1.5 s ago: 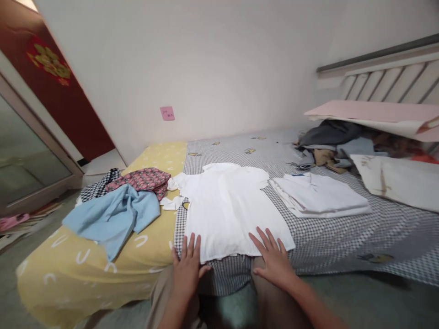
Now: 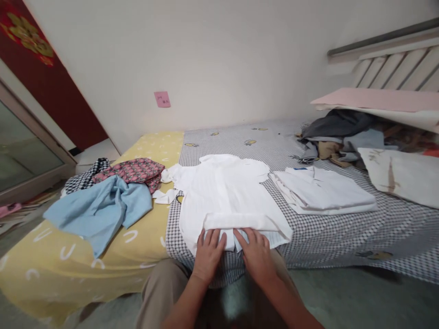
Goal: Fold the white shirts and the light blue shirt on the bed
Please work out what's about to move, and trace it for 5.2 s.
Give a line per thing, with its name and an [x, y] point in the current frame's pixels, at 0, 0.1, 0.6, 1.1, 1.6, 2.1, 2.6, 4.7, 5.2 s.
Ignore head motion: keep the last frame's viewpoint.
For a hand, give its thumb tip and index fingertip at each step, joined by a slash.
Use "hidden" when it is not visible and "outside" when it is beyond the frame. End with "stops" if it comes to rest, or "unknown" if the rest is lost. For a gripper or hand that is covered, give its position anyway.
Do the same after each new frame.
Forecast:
left hand: [220, 245]/[226, 235] [219, 242]/[225, 235] [224, 230]/[224, 232] [237, 239]/[240, 238] [231, 252]/[242, 242] [229, 256]/[242, 242] [194, 273]/[194, 259] [209, 215]/[210, 204] [212, 215]/[211, 203]
right hand: [248, 248]/[235, 231] [247, 244]/[236, 230] [243, 240]/[238, 239] [236, 253]/[230, 253] [287, 232]/[285, 220] [299, 244]/[295, 243] [308, 239]/[308, 233] [240, 182]/[243, 175] [258, 222]/[254, 209]

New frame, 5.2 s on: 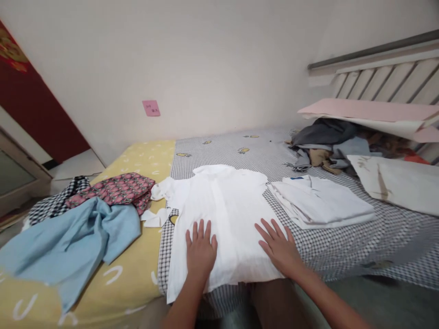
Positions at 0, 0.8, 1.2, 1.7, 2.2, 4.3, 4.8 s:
white short-sleeved blouse: [224, 221] [224, 221] [224, 221] [229, 210] [233, 210] [238, 208] [240, 216]
left hand: [210, 236]/[209, 221] [209, 247]/[201, 230] [176, 267]/[175, 252] [180, 210]/[178, 219] [200, 190]/[196, 190] unknown
right hand: [260, 239]/[255, 225] [210, 231]/[208, 220] [210, 232]/[208, 220] [210, 230]/[206, 219] [210, 228]/[205, 217] [219, 187]/[221, 180] [225, 233]/[219, 222]

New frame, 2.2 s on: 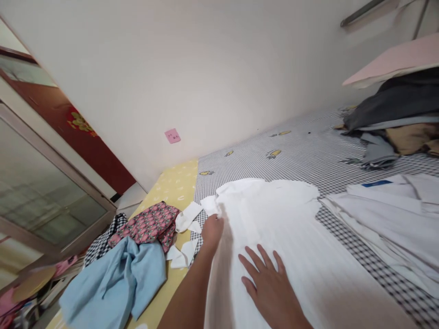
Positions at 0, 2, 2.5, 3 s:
white short-sleeved blouse: [274, 247] [283, 242] [288, 260] [289, 268]
right hand: [245, 275]/[237, 256] [250, 210]/[251, 201] [269, 289]/[257, 267] outside

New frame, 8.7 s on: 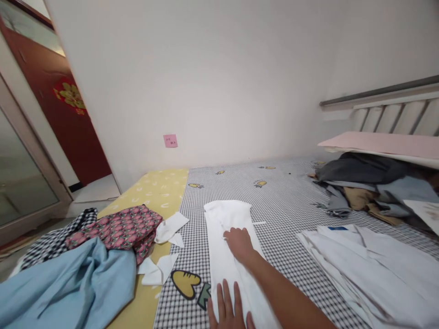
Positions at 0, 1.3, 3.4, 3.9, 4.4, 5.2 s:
white short-sleeved blouse: [237, 260] [247, 282] [236, 266] stops
right hand: [229, 239]/[224, 239] outside [221, 242]/[219, 234] [222, 226]/[222, 217] [230, 243]/[227, 232] outside

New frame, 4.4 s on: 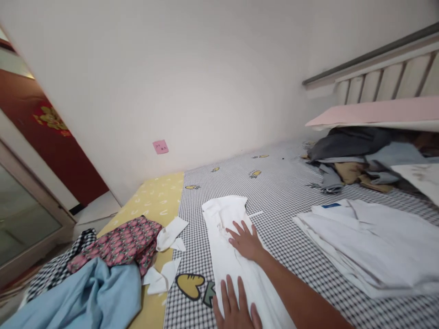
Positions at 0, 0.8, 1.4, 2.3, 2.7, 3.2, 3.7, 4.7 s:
white short-sleeved blouse: [239, 260] [239, 260] [239, 260] [248, 269] [266, 320] [248, 278] [252, 284] [249, 275]
right hand: [230, 240]/[227, 229] outside outside outside outside [290, 303]/[282, 292] [280, 301]/[280, 288] [281, 271]/[277, 245]

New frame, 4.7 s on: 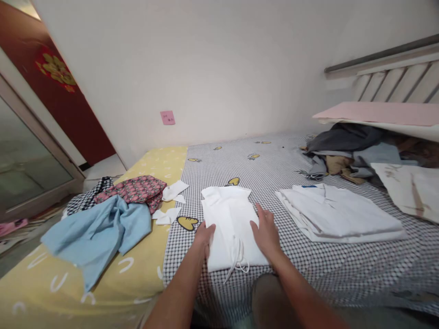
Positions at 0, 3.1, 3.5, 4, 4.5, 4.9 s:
white short-sleeved blouse: [231, 227] [218, 230] [221, 229] [221, 229] [221, 228] [225, 229]
left hand: [218, 225]/[214, 221] [191, 258]/[195, 252] [192, 254]/[190, 252] [224, 230]/[223, 216] [227, 236]/[225, 221] [226, 237]/[224, 221]

